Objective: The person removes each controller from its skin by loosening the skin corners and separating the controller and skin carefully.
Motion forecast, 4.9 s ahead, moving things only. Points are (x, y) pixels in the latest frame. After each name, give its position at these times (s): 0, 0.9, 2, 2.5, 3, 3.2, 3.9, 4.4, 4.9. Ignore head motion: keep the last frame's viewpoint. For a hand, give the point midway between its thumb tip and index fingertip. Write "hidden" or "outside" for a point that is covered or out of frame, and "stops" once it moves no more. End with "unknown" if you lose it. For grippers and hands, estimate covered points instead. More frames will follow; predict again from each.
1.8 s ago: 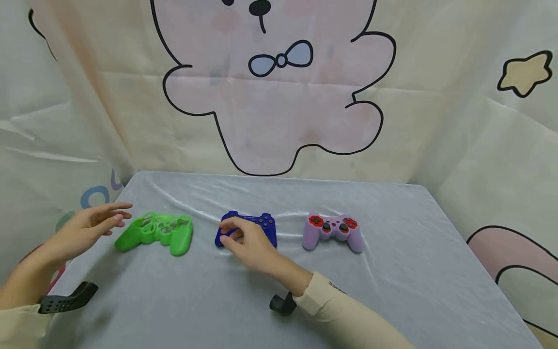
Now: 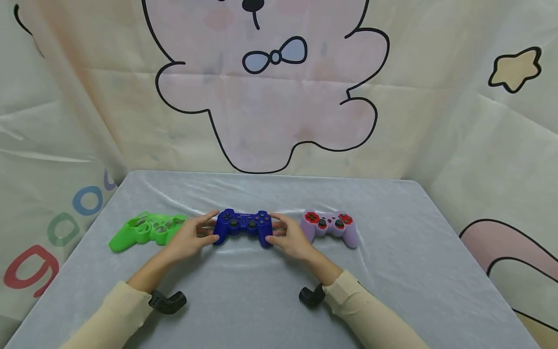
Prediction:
blue game controller: (243, 224) (230, 225) (219, 231) stops
left hand: (221, 224) (209, 226) (197, 234) (197, 235) (204, 222) (218, 217) (277, 214) (304, 217) (309, 224)
right hand: (271, 227) (259, 227) (246, 231) (245, 231) (259, 227) (268, 224) (324, 200) (349, 208) (348, 226)

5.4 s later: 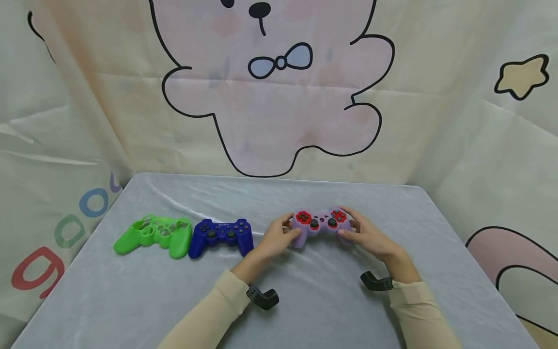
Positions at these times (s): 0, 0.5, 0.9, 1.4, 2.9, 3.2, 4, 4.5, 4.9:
red controller with purple silicone skin: (322, 223) (316, 226) (316, 227) (317, 231) (323, 246) (323, 247) (324, 251) (319, 243) (320, 238)
left hand: (302, 222) (297, 226) (297, 223) (299, 221) (312, 241) (310, 249) (307, 256) (302, 237) (302, 232)
right hand: (343, 220) (335, 223) (335, 223) (335, 227) (336, 239) (336, 239) (337, 246) (334, 242) (336, 240)

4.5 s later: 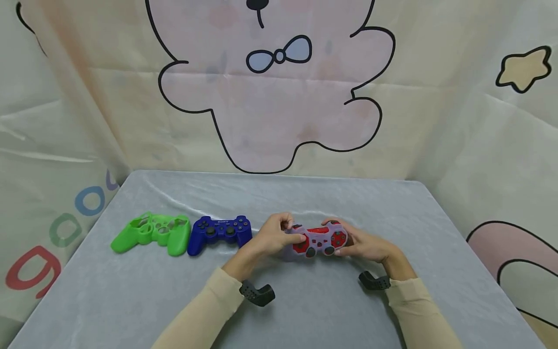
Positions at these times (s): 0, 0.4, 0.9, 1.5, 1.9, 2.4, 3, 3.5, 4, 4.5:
red controller with purple silicone skin: (319, 239) (320, 235) (325, 225) (320, 216) (310, 229) (313, 238) (315, 239) stops
left hand: (302, 234) (302, 229) (299, 219) (297, 211) (300, 214) (306, 222) (307, 226) (308, 235) stops
right hand: (334, 238) (336, 236) (344, 231) (342, 222) (331, 229) (333, 228) (335, 233) (341, 242) stops

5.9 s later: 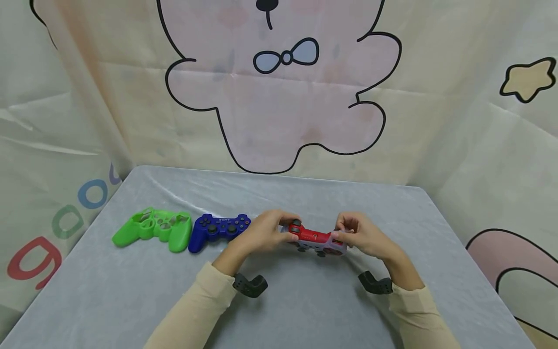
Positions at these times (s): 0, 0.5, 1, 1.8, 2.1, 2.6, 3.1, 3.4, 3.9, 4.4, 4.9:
red controller with purple silicone skin: (315, 239) (306, 234) (306, 229) (303, 230) (303, 226) (307, 220) (314, 224) stops
left hand: (304, 233) (296, 224) (295, 218) (293, 214) (292, 211) (294, 214) (298, 219) (296, 224) (293, 232) (291, 233) (309, 226)
right hand: (344, 240) (339, 239) (342, 232) (336, 239) (333, 231) (329, 220) (334, 228) (330, 233) stops

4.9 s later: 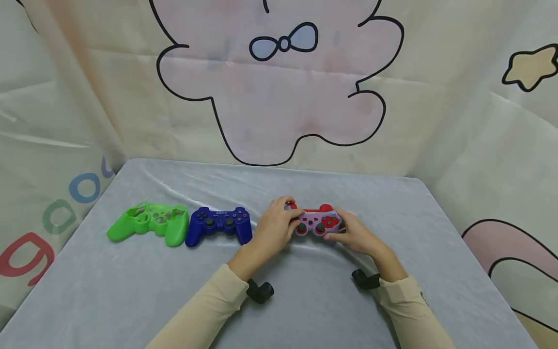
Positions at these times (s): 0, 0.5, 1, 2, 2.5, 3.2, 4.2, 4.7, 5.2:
left hand: (307, 219) (306, 227) (311, 236) (310, 229) (294, 214) (300, 215) (299, 213) (300, 220) (300, 221)
right hand: (327, 226) (327, 227) (327, 230) (328, 225) (328, 224) (335, 218) (334, 220) (334, 223) (336, 227)

